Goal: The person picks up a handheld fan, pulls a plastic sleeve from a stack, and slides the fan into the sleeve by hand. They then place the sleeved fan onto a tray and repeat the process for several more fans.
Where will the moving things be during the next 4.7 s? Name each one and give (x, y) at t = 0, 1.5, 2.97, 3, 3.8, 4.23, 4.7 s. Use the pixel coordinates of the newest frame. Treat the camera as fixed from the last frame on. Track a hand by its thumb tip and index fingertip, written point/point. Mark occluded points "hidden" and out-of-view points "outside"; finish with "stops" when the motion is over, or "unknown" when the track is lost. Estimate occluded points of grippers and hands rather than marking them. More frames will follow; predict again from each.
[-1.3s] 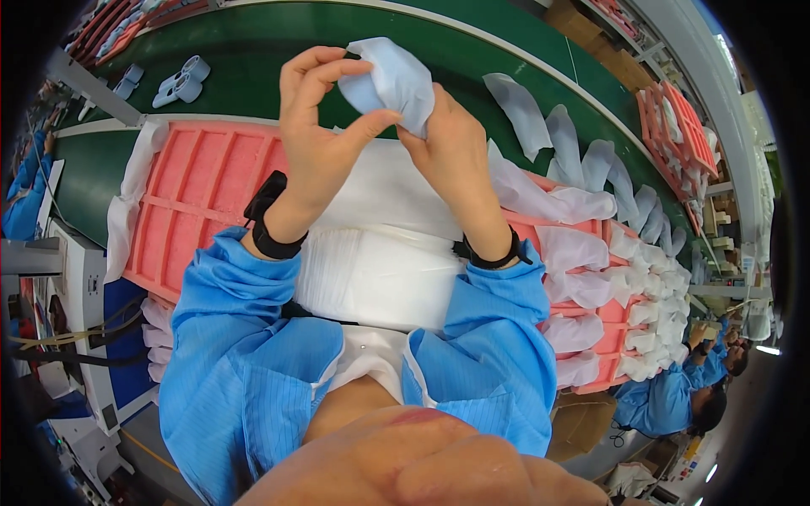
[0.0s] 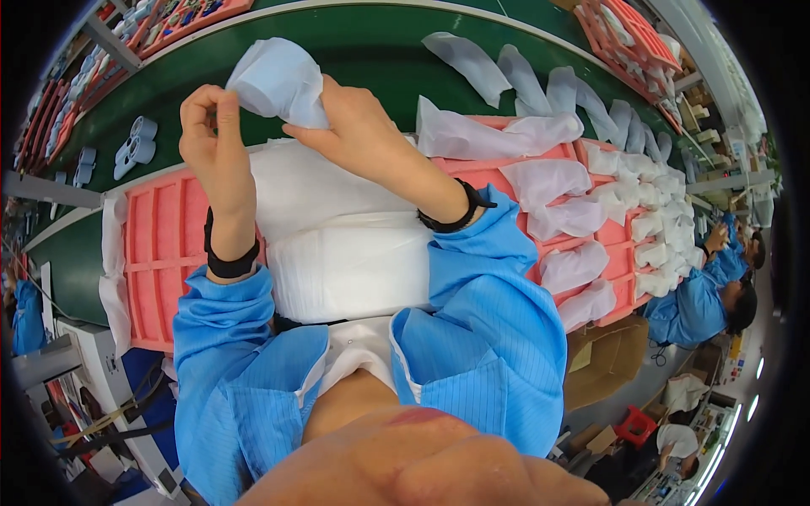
light blue handheld fan: (281, 83) (413, 61) stops
light blue handheld fan: (134, 154) (358, 64) (305, 101) (300, 104) (304, 96) (274, 112) (263, 72)
translucent plastic sleeve: (291, 86) (413, 61) stops
translucent plastic sleeve: hidden hidden (249, 99) (248, 99) (289, 96) (266, 99) (266, 70)
left hand: (232, 95)/(230, 92) (352, 99)/(331, 72) (256, 96)/(269, 86) (259, 97)/(272, 89) (322, 122)/(324, 115) (313, 117)/(294, 76) (275, 102)/(242, 81)
right hand: (294, 132)/(310, 96) (347, 91)/(365, 49) (323, 122)/(305, 67) (320, 124)/(301, 69) (320, 113)/(316, 64) (310, 129)/(311, 69) (335, 104)/(334, 70)

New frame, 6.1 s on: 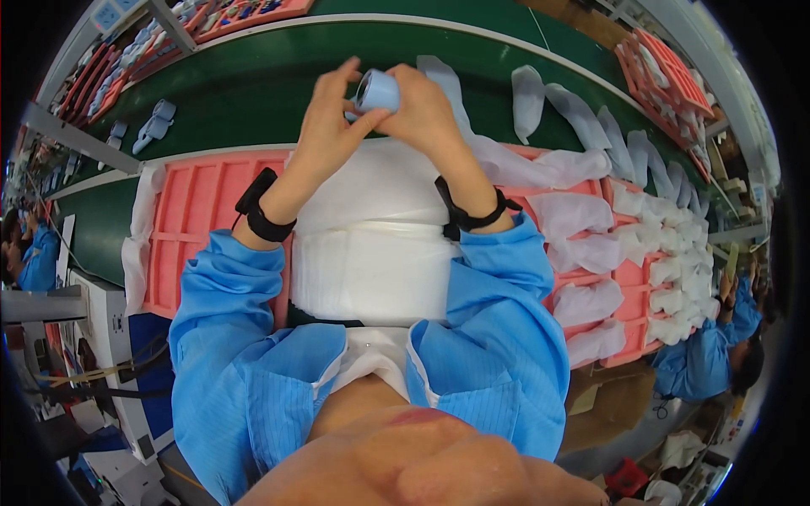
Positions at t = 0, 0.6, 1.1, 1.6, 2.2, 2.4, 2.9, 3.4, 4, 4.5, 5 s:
light blue handheld fan: (376, 92) (474, 75) (395, 99) (319, 115) (332, 99) (337, 91) (232, 121) (268, 96) (276, 90) (363, 70) (399, 72)
light blue handheld fan: (151, 132) (151, 132) (151, 132) (151, 132) (151, 132) (151, 132) (151, 132) (151, 132) (151, 132) (151, 132) (187, 123)
translucent plastic sleeve: (373, 181) (384, 179) (361, 146) (308, 105) (344, 97) (360, 88) (290, 104) (273, 92) (276, 90) (370, 69) (402, 71)
left hand: (385, 118)/(370, 80) (412, 170)/(405, 163) (356, 112)/(358, 114) (295, 93)/(303, 87) (363, 141)/(369, 119) (365, 137)/(367, 106) (322, 136)/(290, 82) (311, 117)/(249, 99) (319, 110)/(299, 103) (301, 85)/(292, 79) (214, 117)/(191, 111)
right hand: (376, 117)/(390, 79) (455, 93)/(473, 53) (429, 132)/(423, 78) (356, 143)/(348, 66) (369, 127)/(365, 56) (371, 115)/(385, 57) (346, 150)/(340, 99) (380, 116)/(375, 90) (379, 113)/(381, 89) (407, 105)/(420, 96) (432, 86)/(434, 66)

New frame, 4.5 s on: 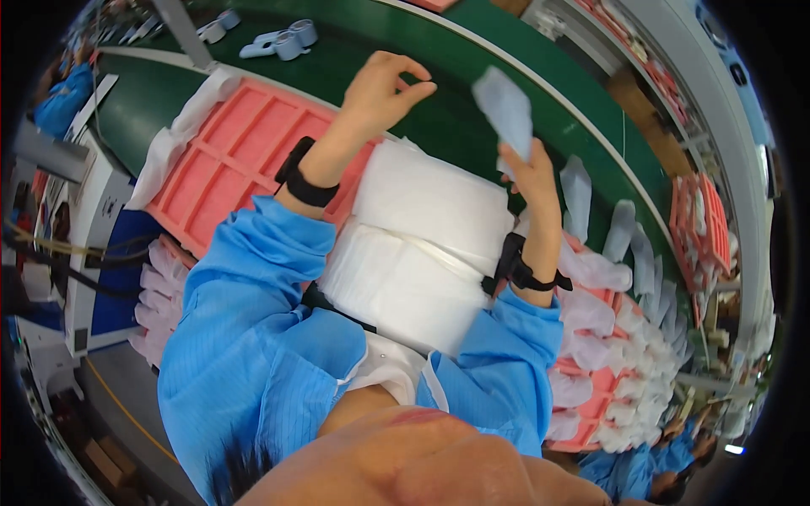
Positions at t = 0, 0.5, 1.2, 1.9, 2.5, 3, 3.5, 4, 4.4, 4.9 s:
light blue handheld fan: (506, 114) (544, 141) (606, 198) stops
light blue handheld fan: (275, 47) (276, 49) (551, 151) (639, 233) (508, 160) (541, 159) (522, 126) (510, 121) (519, 136) (561, 166)
light blue handheld fan: (296, 34) (296, 34) (296, 34) (296, 34) (296, 34) (296, 34) (296, 34) (296, 34) (321, 48) (435, 99)
translucent plastic sleeve: (506, 114) (544, 141) (606, 198) stops
translucent plastic sleeve: hidden hidden (459, 212) (466, 193) (486, 124) (508, 138) (513, 119) (510, 120) (517, 135) (561, 166)
left hand: (426, 83)/(418, 71) (302, 58)/(283, 39) (499, 170)/(497, 131) (484, 173)/(477, 174) (452, 119)/(455, 119) (475, 165)/(501, 125) (469, 137)/(463, 94) (468, 130)/(452, 115) (385, 45)/(368, 21) (439, 106)/(431, 78)
right hand: (500, 152)/(512, 149) (531, 149)/(541, 132) (506, 148)/(538, 124) (584, 220)/(605, 179) (464, 167)/(491, 111) (468, 157)/(506, 118) (468, 166)/(487, 130) (468, 157)/(484, 138) (504, 152)/(521, 139) (461, 149)/(496, 116)

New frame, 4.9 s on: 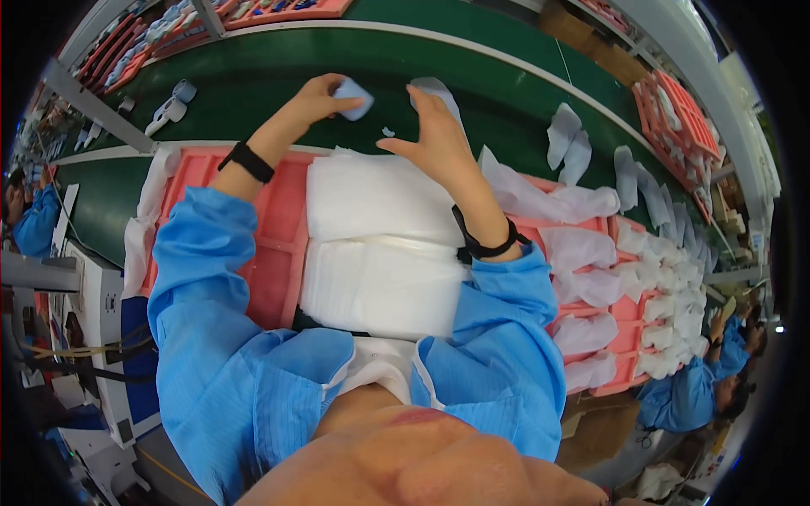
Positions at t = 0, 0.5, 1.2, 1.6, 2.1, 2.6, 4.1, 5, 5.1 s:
light blue handheld fan: (352, 99) (486, 93) (498, 138) (399, 123) (379, 141) (390, 116) (416, 81) (481, 122) (481, 122)
white handheld fan: (167, 115) (167, 115) (167, 115) (167, 115) (167, 115) (167, 115) (167, 115) (413, 104) (449, 96)
translucent plastic sleeve: (377, 196) (377, 196) (395, 180) (363, 120) (372, 130) (401, 110) (418, 81) (481, 122) (481, 122)
left hand: (357, 104)/(344, 80) (444, 192)/(436, 176) (410, 151)/(408, 153) (343, 100)/(352, 100) (380, 143)/(382, 133) (400, 154)/(411, 118) (294, 67)/(276, 63) (424, 132)/(410, 92) (437, 135)/(420, 98)
right hand: (387, 136)/(408, 91) (478, 104)/(501, 66) (502, 155)/(507, 105) (399, 147)/(393, 91) (384, 158)/(378, 91) (403, 127)/(428, 79) (435, 121)/(443, 104) (410, 122)/(435, 80) (433, 109)/(461, 72)

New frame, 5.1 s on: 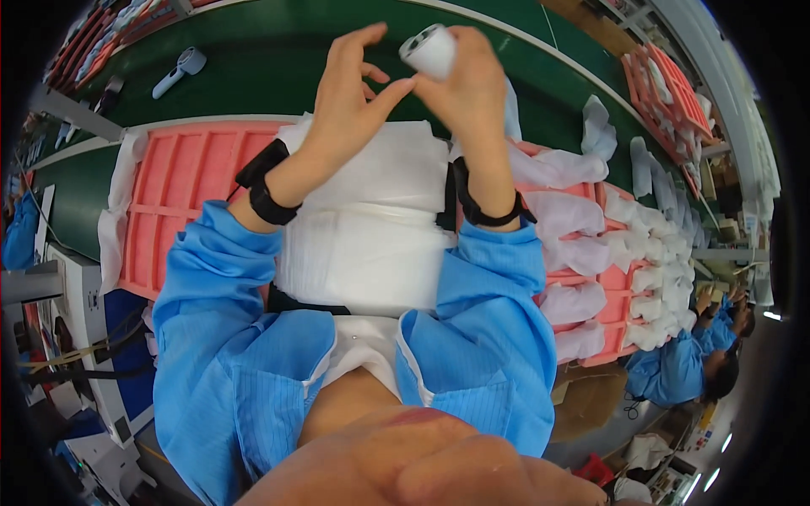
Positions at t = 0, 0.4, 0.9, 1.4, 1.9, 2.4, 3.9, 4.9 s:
white handheld fan: (429, 52) (540, 84) (484, 87) (322, 83) (320, 66) (247, 90) (144, 155) (147, 167)
light blue handheld fan: (180, 71) (180, 71) (180, 71) (180, 71) (180, 71) (180, 71) (180, 71) (401, 68)
translucent plastic sleeve: (382, 167) (370, 161) (370, 146) (332, 64) (353, 66) (324, 76) (147, 153) (147, 167)
left hand: (418, 98)/(399, 59) (415, 158)/(407, 150) (381, 110)/(380, 114) (330, 80)/(326, 69) (367, 109)/(378, 85) (343, 113)/(337, 54) (181, 133)/(162, 110) (378, 100)/(387, 58)
right hand: (414, 72)/(445, 33) (479, 70)/(506, 35) (480, 120)/(482, 69) (356, 114)/(354, 50) (366, 95)/(384, 44) (350, 132)/(358, 83) (405, 109)/(395, 78) (390, 95)/(412, 49)

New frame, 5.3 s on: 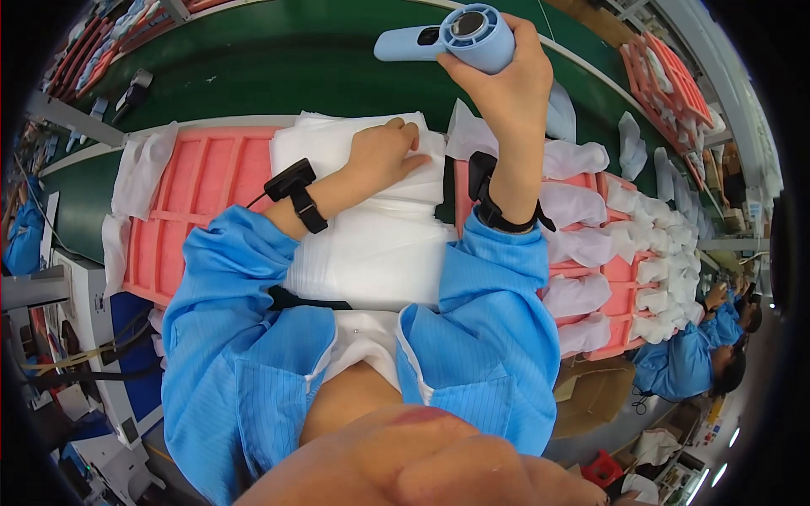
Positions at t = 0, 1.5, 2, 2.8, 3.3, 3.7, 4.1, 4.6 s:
light blue handheld fan: (449, 40) (361, 66) (337, 79) (326, 79) (348, 71) (339, 46) (358, 38) (410, 69)
translucent plastic sleeve: (354, 154) (307, 84) (294, 83) (279, 59) (329, 64) (337, 42) (326, 41) (406, 69)
left hand: (420, 160)/(407, 146) (308, 71)/(308, 75) (301, 60)/(291, 54) (329, 84)/(328, 75) (359, 108)/(348, 56) (291, 80)/(262, 42) (328, 81)/(302, 65) (248, 44)/(221, 45)
right hand: (445, 54)/(491, 22) (383, 92)/(386, 41) (358, 109)/(346, 49) (343, 102)/(340, 38) (347, 101)/(368, 39) (359, 112)/(356, 69) (364, 102)/(367, 73) (429, 83)/(432, 62)

